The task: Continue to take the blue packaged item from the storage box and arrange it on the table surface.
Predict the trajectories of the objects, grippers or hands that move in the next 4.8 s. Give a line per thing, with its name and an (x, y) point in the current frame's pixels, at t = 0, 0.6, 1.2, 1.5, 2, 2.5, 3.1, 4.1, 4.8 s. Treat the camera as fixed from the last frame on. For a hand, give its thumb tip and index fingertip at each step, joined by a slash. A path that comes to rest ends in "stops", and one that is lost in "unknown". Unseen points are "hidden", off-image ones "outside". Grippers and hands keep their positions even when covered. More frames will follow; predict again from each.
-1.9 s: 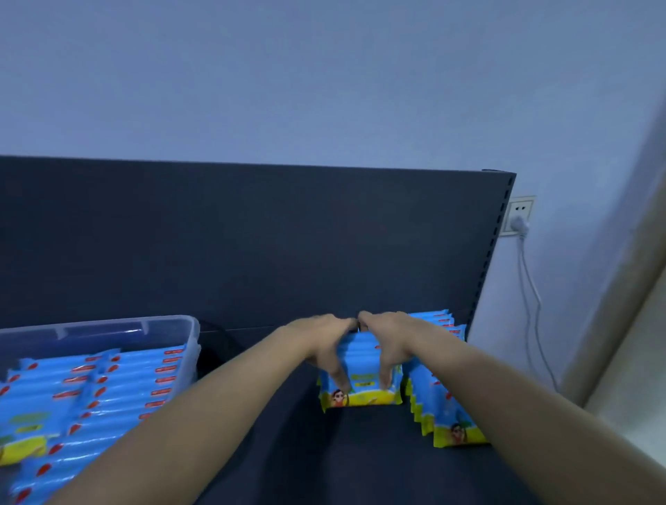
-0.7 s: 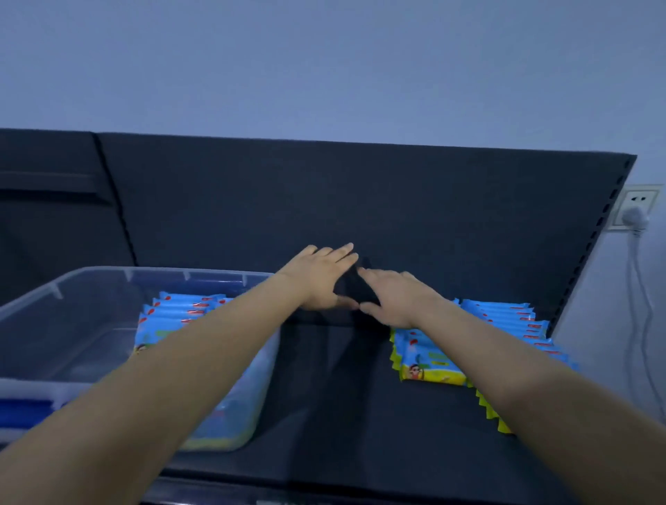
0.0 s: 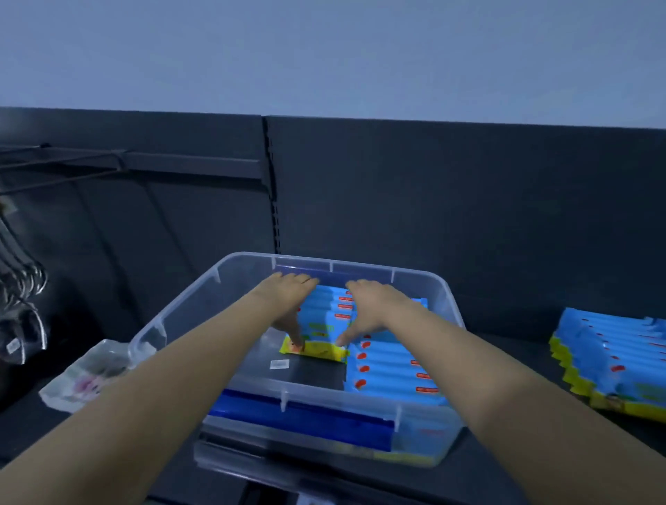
bunch of blue wipe packs: (321, 323) (316, 330) (413, 242) (597, 303) outside outside outside outside outside
left hand: (304, 341)/(317, 274) (299, 351)/(311, 299) (392, 277)/(390, 224) (564, 338)/(542, 277) outside outside/(658, 340) outside/(654, 339) outside outside
right hand: (336, 344)/(350, 290) (329, 352)/(336, 298) (421, 272)/(424, 216) (589, 332)/(579, 268) outside outside outside/(663, 346) outside outside

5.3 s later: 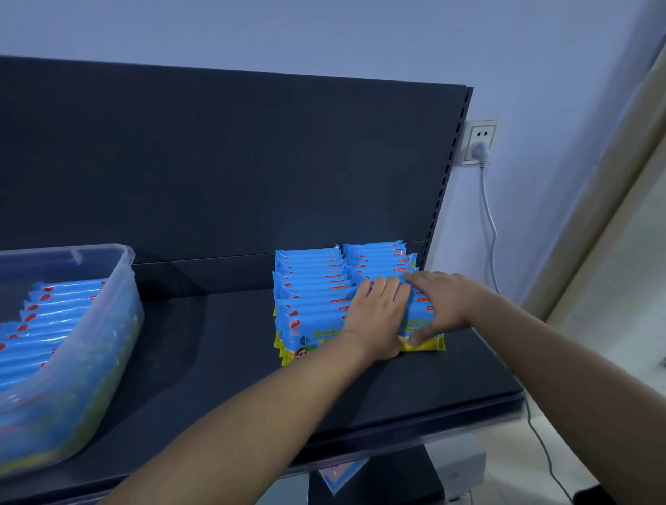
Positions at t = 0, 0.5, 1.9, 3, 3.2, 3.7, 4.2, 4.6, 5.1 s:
blue and yellow wipe pack: (408, 324) (403, 328) (407, 334) (411, 336) (407, 325) (407, 328) (406, 328) (409, 330) (416, 339)
left hand: (406, 345)/(393, 303) (380, 343)/(367, 260) (344, 361)/(328, 263) (373, 353)/(367, 258) (374, 352)/(367, 260) (393, 333)/(388, 265) (389, 339)/(390, 272) (398, 336)/(397, 271) (403, 339)/(393, 268)
right hand: (406, 340)/(404, 271) (401, 354)/(385, 267) (391, 361)/(376, 267) (417, 360)/(391, 269) (411, 349)/(386, 271) (417, 356)/(398, 272) (424, 350)/(402, 276) (454, 388)/(414, 289) (434, 357)/(409, 267)

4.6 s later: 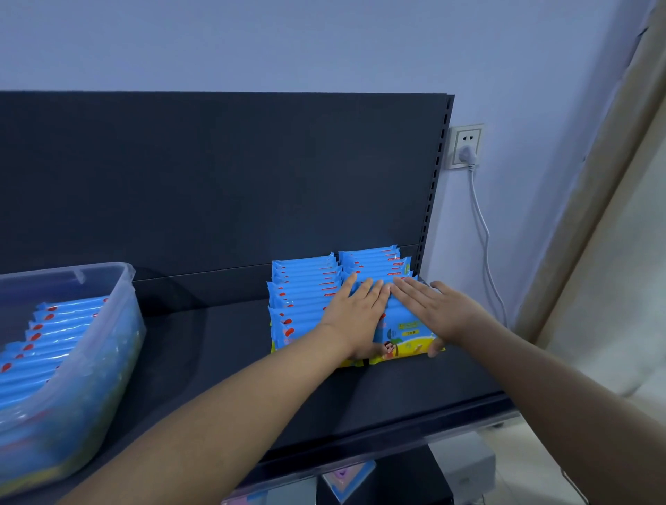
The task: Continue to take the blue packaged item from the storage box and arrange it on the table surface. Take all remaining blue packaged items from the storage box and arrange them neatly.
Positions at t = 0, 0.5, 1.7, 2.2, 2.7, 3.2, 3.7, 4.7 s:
bunch of blue wipe packs: (69, 312) (69, 312) (69, 312) (69, 312) (69, 312) (76, 321) (90, 327) (111, 207)
left hand: (394, 339)/(390, 275) (399, 342)/(386, 273) (390, 337)/(381, 271) (237, 264)/(211, 207) (21, 330)/(39, 269) (45, 337)/(65, 313) (56, 349)/(83, 314) (96, 231)/(101, 182)
right hand: (452, 388)/(408, 292) (431, 359)/(401, 270) (404, 350)/(407, 268) (235, 259)/(257, 201) (36, 327)/(67, 269) (106, 322)/(113, 312) (103, 335)/(111, 304) (117, 232)/(123, 174)

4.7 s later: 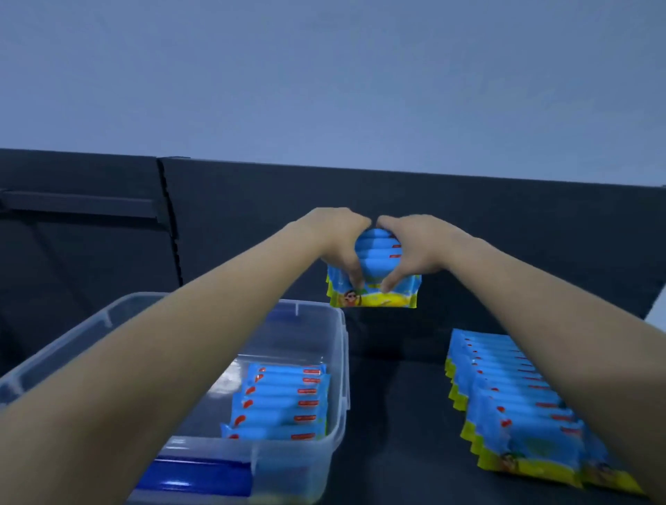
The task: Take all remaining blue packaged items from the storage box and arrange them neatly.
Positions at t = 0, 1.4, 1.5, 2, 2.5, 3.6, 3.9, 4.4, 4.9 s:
bunch of blue wipe packs: (375, 269) (409, 356) (399, 344) stops
bunch of blue wipe packs: (284, 387) (284, 387) (284, 387) (284, 387) (280, 384) (278, 389) (280, 388) (318, 272) (414, 371)
left hand: (365, 289)/(364, 245) (393, 340)/(392, 309) (381, 319)/(381, 297) (250, 383)/(272, 346) (268, 384)/(266, 390) (255, 410)/(267, 401) (251, 411)/(269, 393) (294, 292)/(304, 254) (395, 389)/(386, 346)
right hand: (378, 292)/(383, 241) (395, 340)/(402, 307) (386, 310)/(392, 289) (300, 387)/(298, 353) (296, 381)/(302, 383) (301, 408)/(305, 403) (299, 409)/(299, 390) (338, 299)/(334, 244) (433, 397)/(413, 329)

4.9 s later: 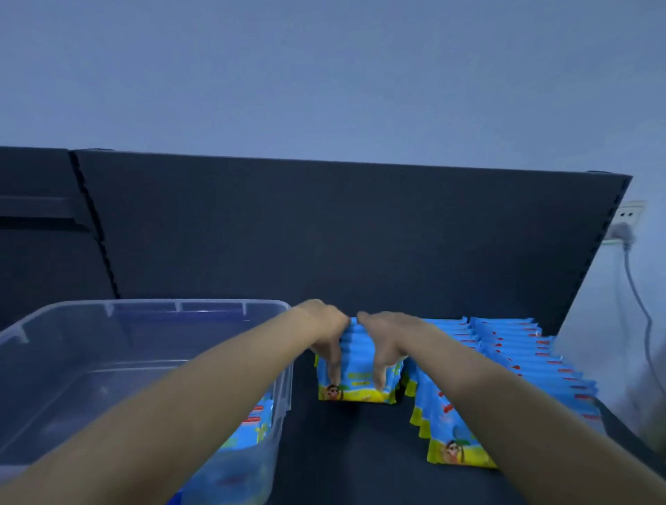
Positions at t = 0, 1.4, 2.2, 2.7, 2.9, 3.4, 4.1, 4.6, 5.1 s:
bunch of blue wipe packs: (250, 425) (250, 425) (225, 431) (227, 432) (216, 420) (263, 299) (353, 398) (358, 402) (359, 399)
left hand: (342, 384)/(336, 340) (341, 355)/(334, 291) (193, 442)/(213, 405) (183, 455)/(214, 436) (180, 446)/(207, 421) (248, 316)/(255, 286) (341, 418)/(356, 370) (355, 421)/(349, 333) (336, 376)/(333, 320)
right hand: (379, 388)/(362, 321) (358, 389)/(344, 305) (229, 455)/(248, 405) (235, 456)/(242, 425) (221, 449)/(229, 414) (276, 329)/(281, 292) (368, 427)/(361, 363) (374, 435)/(352, 333) (338, 407)/(333, 316)

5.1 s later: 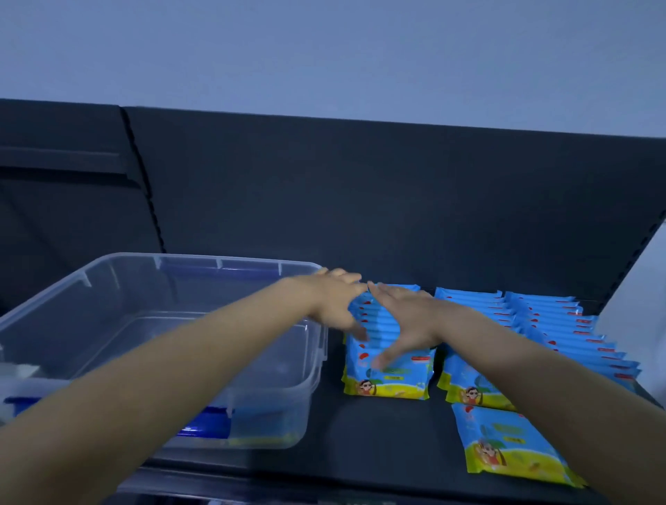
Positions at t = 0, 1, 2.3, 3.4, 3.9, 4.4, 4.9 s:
blue and yellow wipe pack: (260, 425) (273, 297) (395, 377) (381, 382) stops
blue and yellow wipe pack: (512, 446) (512, 446) (512, 446) (512, 442) (498, 387) stops
left hand: (370, 335)/(367, 283) (270, 297)/(279, 283) (379, 366)/(395, 322) (516, 483)/(494, 399) (482, 416)/(491, 351) (541, 439)/(520, 372) (621, 461)/(587, 405)
right hand: (372, 363)/(368, 280) (282, 309)/(302, 295) (412, 394)/(401, 326) (509, 466)/(499, 399) (501, 417)/(506, 363) (564, 425)/(559, 380) outside/(596, 422)

